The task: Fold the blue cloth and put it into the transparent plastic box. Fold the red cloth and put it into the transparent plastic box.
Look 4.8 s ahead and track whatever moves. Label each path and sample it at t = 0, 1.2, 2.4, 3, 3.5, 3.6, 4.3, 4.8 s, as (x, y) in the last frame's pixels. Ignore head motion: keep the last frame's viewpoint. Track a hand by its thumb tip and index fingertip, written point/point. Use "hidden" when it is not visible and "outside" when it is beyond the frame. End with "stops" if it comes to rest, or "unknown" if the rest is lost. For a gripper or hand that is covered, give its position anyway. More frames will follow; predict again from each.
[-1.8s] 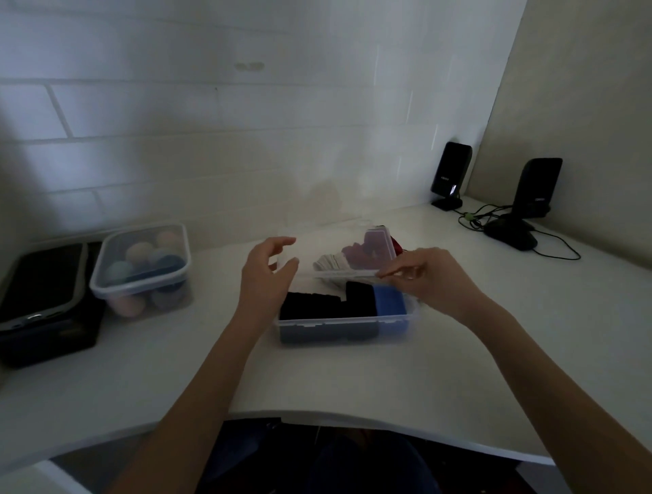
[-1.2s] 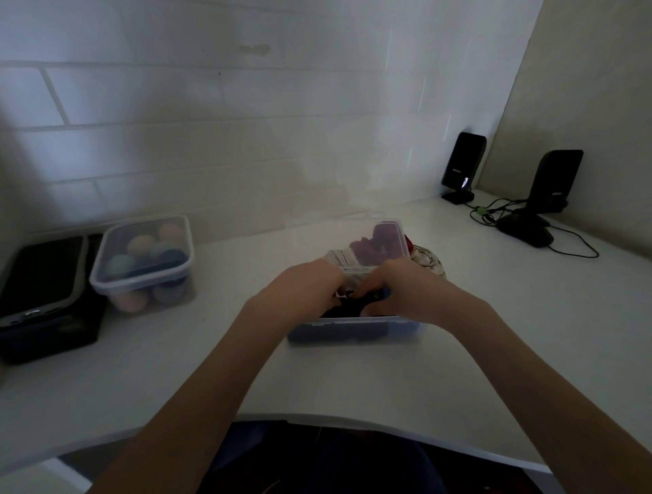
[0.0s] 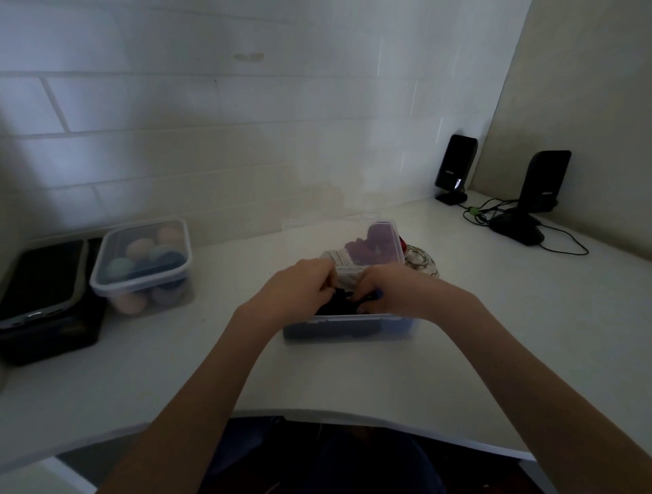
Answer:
red scrunchie-like cloth: (375, 247) (375, 247) (421, 237) (364, 239) (336, 230) (340, 229) (357, 226) (355, 241)
left hand: (331, 285)/(332, 283) (314, 253)/(325, 249) (300, 252)/(294, 244) (361, 224)/(363, 222) (333, 206)/(350, 201) (334, 210)/(349, 200) (359, 227)/(357, 203) (350, 253)/(358, 237)
right hand: (358, 308)/(346, 309) (394, 254)/(378, 256) (427, 232)/(427, 241) (382, 201)/(369, 209) (343, 223)/(337, 225) (345, 228)/(341, 225) (361, 232)/(361, 213) (362, 245)/(356, 207)

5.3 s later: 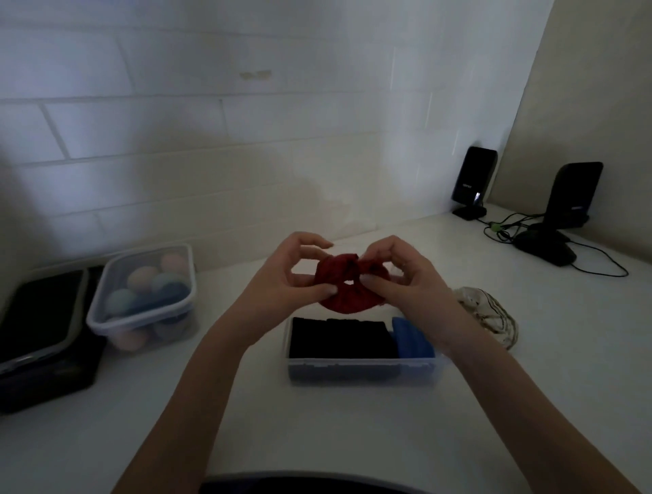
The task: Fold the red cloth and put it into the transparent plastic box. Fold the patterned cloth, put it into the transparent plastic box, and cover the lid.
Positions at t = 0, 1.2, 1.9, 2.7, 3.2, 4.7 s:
red scrunchie-like cloth: (350, 283) (317, 353) (323, 363) (323, 359) (353, 397) (353, 397)
white patterned cloth: (483, 314) (483, 314) (483, 314) (483, 314) (447, 311) (439, 300)
left hand: (336, 292)/(333, 251) (320, 347)/(310, 320) (326, 351)/(316, 312) (313, 345)/(314, 316) (342, 313)/(341, 301) (403, 230)/(392, 205)
right hand: (360, 280)/(361, 264) (320, 348)/(321, 326) (326, 346)/(318, 313) (336, 351)/(330, 321) (427, 317)/(415, 301) (442, 281)/(486, 325)

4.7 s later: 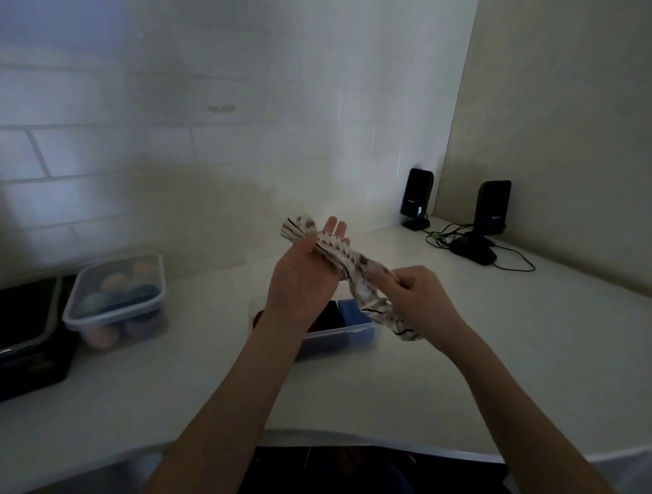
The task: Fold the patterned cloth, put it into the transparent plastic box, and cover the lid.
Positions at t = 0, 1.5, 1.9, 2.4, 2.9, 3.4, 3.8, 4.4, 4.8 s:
white patterned cloth: (352, 273) (347, 289) (340, 278) (337, 303) (339, 308) stops
left hand: (332, 227)/(330, 211) (330, 275)/(334, 267) (322, 298)/(331, 263) (321, 315)/(327, 293) (325, 307)/(322, 304) (314, 324)/(316, 298) (306, 320)/(316, 303) (298, 316)/(315, 298) (322, 328)/(326, 296)
right hand: (366, 266)/(398, 298) (372, 277)/(382, 246) (373, 268)/(346, 256) (352, 290)/(334, 287) (357, 322)/(352, 288) (353, 324)/(351, 307) (351, 322)/(354, 297) (362, 322)/(362, 295) (363, 315)/(354, 293)

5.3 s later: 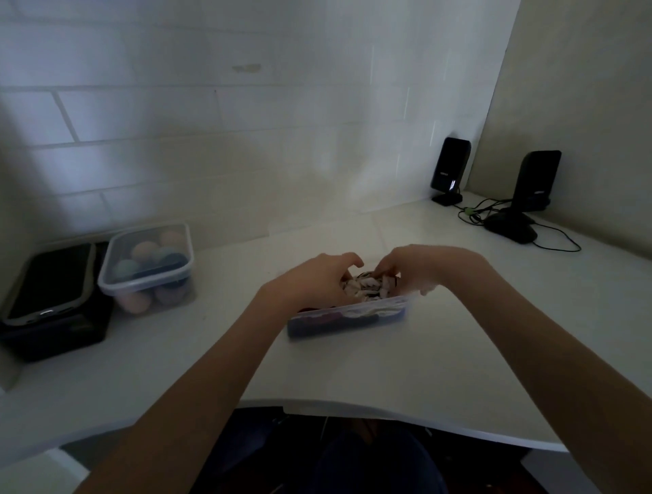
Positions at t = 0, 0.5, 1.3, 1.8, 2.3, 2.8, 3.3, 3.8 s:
transparent plastic box with hinged lid: (347, 313) (347, 313) (349, 297) (350, 298) (347, 298) (337, 293) (280, 261) (245, 241)
left hand: (358, 298)/(365, 263) (350, 288)/(354, 267) (260, 248)/(289, 245) (285, 267)/(293, 263) (307, 288)/(301, 268) (319, 305)/(315, 284) (266, 259)/(267, 235) (239, 259)/(232, 260)
right hand: (393, 293)/(369, 276) (388, 296)/(368, 279) (411, 235)/(386, 234) (399, 260)/(391, 267) (392, 273)/(385, 257) (358, 297)/(353, 278) (305, 256)/(288, 232) (263, 241)/(257, 224)

